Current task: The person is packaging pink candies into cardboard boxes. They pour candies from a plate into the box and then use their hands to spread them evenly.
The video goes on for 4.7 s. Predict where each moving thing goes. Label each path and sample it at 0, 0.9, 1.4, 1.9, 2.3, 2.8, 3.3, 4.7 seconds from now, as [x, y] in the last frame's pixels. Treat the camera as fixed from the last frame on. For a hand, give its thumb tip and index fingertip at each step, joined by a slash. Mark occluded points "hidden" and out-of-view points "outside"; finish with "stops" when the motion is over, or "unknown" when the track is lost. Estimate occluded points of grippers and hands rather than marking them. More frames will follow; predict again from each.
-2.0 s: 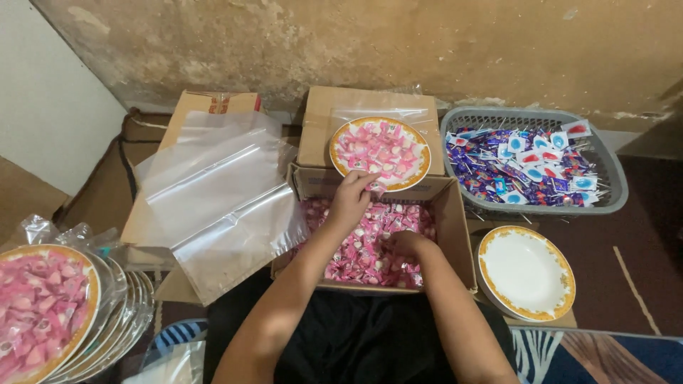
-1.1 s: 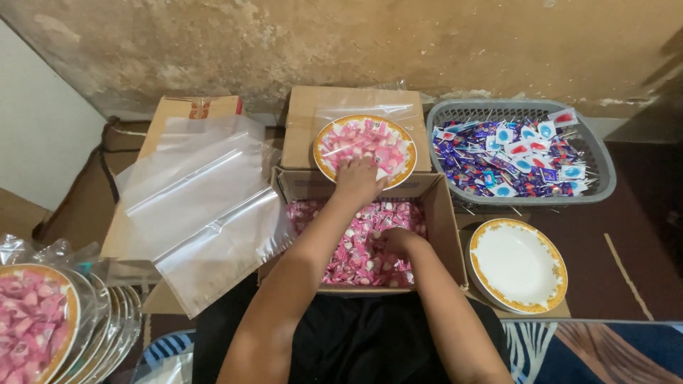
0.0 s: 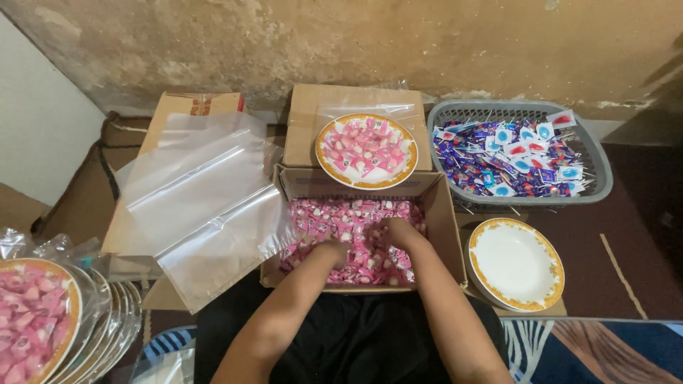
pink wrapped candy: hidden [375, 212] [375, 181] [383, 175] [379, 176] [379, 176] [379, 176] hidden
left hand: [344, 267]/[353, 247] [347, 235]/[349, 221] [345, 242]/[347, 232] [345, 241]/[348, 231] [343, 238]/[347, 226] [344, 234]/[351, 223] [366, 218]/[372, 209] [409, 186]/[389, 171]
right hand: [384, 240]/[378, 232] [374, 220]/[374, 215] [378, 186]/[369, 182] [387, 184]/[380, 173] [394, 220]/[401, 203] [371, 255]/[363, 245] [378, 230]/[376, 226] [378, 232]/[373, 226]

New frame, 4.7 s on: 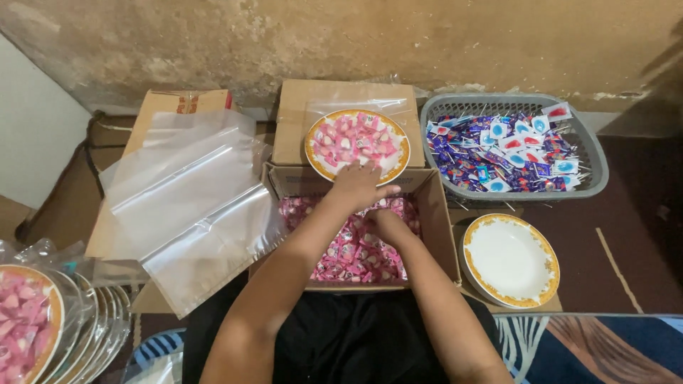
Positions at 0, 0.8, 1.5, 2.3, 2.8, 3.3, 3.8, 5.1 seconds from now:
pink wrapped candy: hidden hidden [374, 216] [364, 211] [367, 179] [369, 174] [369, 174] hidden
left hand: [398, 187]/[378, 171] [384, 175]/[353, 156] [330, 256]/[333, 233] [329, 255]/[334, 247] [326, 255]/[334, 251] [329, 247]/[339, 241] [329, 238]/[335, 230] [349, 248]/[354, 226]
right hand: [369, 234]/[365, 228] [369, 234]/[365, 229] [371, 225]/[367, 221] [367, 213]/[359, 205] [382, 178]/[375, 175] [370, 243]/[377, 226] [377, 248]/[372, 238] [377, 242]/[370, 235]

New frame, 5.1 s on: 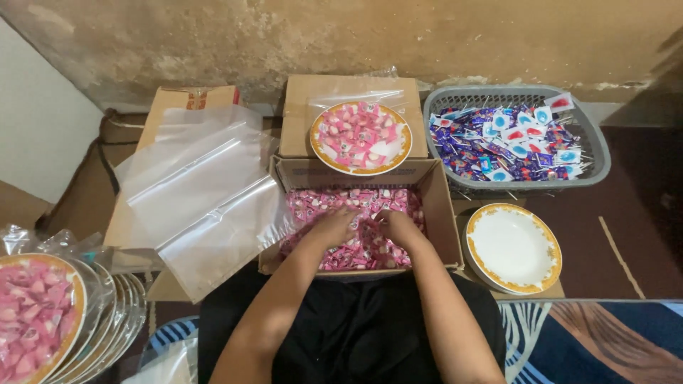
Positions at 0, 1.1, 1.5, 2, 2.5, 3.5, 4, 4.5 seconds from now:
pink wrapped candy: hidden hidden hidden hidden hidden [342, 173] [374, 162] hidden
left hand: [354, 234]/[358, 213] [335, 230]/[341, 220] [332, 232]/[336, 224] [329, 232]/[334, 225] [328, 230]/[332, 222] [347, 178]/[350, 166] [364, 172]/[374, 165] [392, 169]/[383, 159]
right hand: [381, 228]/[374, 222] [393, 186]/[387, 175] [378, 163]/[372, 151] [377, 218]/[393, 198] [367, 240]/[366, 236] [379, 217]/[367, 213] stops

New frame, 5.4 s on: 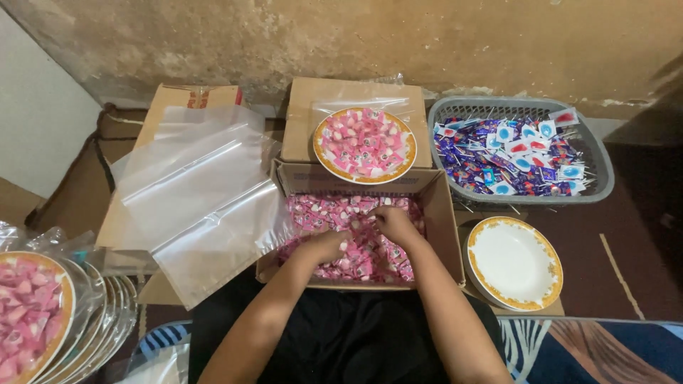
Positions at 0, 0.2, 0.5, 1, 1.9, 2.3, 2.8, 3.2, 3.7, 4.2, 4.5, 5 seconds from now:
pink wrapped candy: [368, 219] [360, 217] [373, 165] hidden hidden hidden hidden hidden hidden hidden hidden hidden
pink wrapped candy: hidden hidden hidden hidden hidden hidden hidden [342, 207] [355, 186] hidden hidden hidden
left hand: [342, 256]/[350, 241] [333, 244]/[341, 235] [338, 246]/[343, 236] [339, 249]/[343, 237] [336, 253]/[341, 240] [332, 242]/[343, 230] [341, 230]/[339, 221] [348, 216]/[343, 193] [358, 190]/[360, 178] [357, 215]/[363, 207] [335, 271]/[341, 248] [341, 248]/[345, 246]
right hand: [379, 221]/[370, 217] [367, 218]/[354, 213] [379, 171]/[366, 161] [342, 183]/[345, 169] [336, 175]/[348, 163] [366, 234]/[367, 218] [367, 262]/[361, 258] [373, 247]/[366, 240] [374, 244]/[370, 237] [372, 244]/[368, 238] [370, 246]/[365, 238] [367, 236]/[362, 225]

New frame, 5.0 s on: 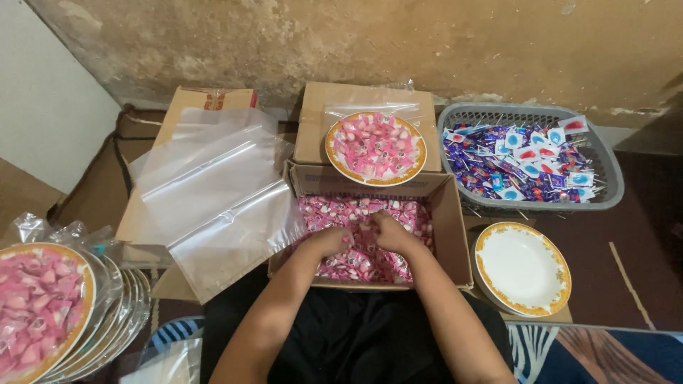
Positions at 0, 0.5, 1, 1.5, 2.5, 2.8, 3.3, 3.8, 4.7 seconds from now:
pink wrapped candy: hidden hidden hidden [344, 227] [362, 167] hidden hidden hidden hidden
left hand: [348, 248]/[351, 246] [345, 250]/[349, 247] [340, 249]/[347, 241] [339, 236]/[349, 227] [356, 165]/[368, 158] [357, 173]/[362, 165] [353, 247]/[356, 231] [337, 266]/[344, 262] [333, 251]/[345, 251]
right hand: [373, 237]/[369, 226] [373, 201]/[364, 192] [390, 181]/[386, 170] [393, 219]/[398, 216] [381, 247]/[369, 234] [380, 246]/[370, 233] [385, 244]/[381, 237] [383, 245]/[373, 239] [398, 167]/[391, 160]

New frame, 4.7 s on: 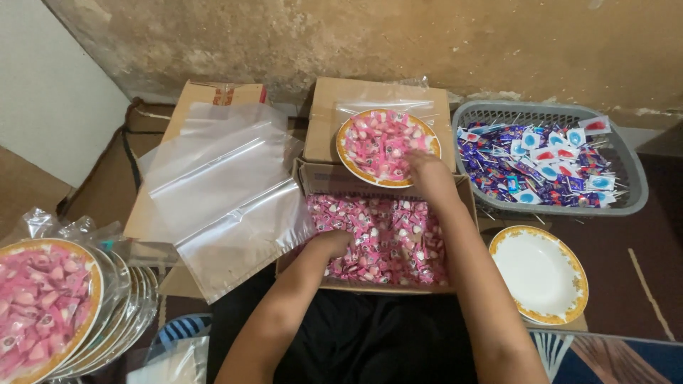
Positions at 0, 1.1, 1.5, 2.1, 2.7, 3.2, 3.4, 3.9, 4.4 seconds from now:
left hand: [342, 252]/[353, 253] [342, 251]/[352, 252] [344, 249]/[353, 249] [344, 217]/[349, 207] [369, 171]/[373, 165] [381, 181]/[381, 175] [382, 197]/[386, 186] [353, 280]/[360, 268] [353, 255]/[360, 244]
right hand: [411, 168]/[403, 161] [351, 187]/[359, 164] [376, 202]/[381, 201] [387, 281]/[378, 275] [382, 258]/[377, 254] [387, 253]/[380, 251] [384, 254]/[376, 252] [383, 242]/[375, 240] [398, 192]/[395, 178]

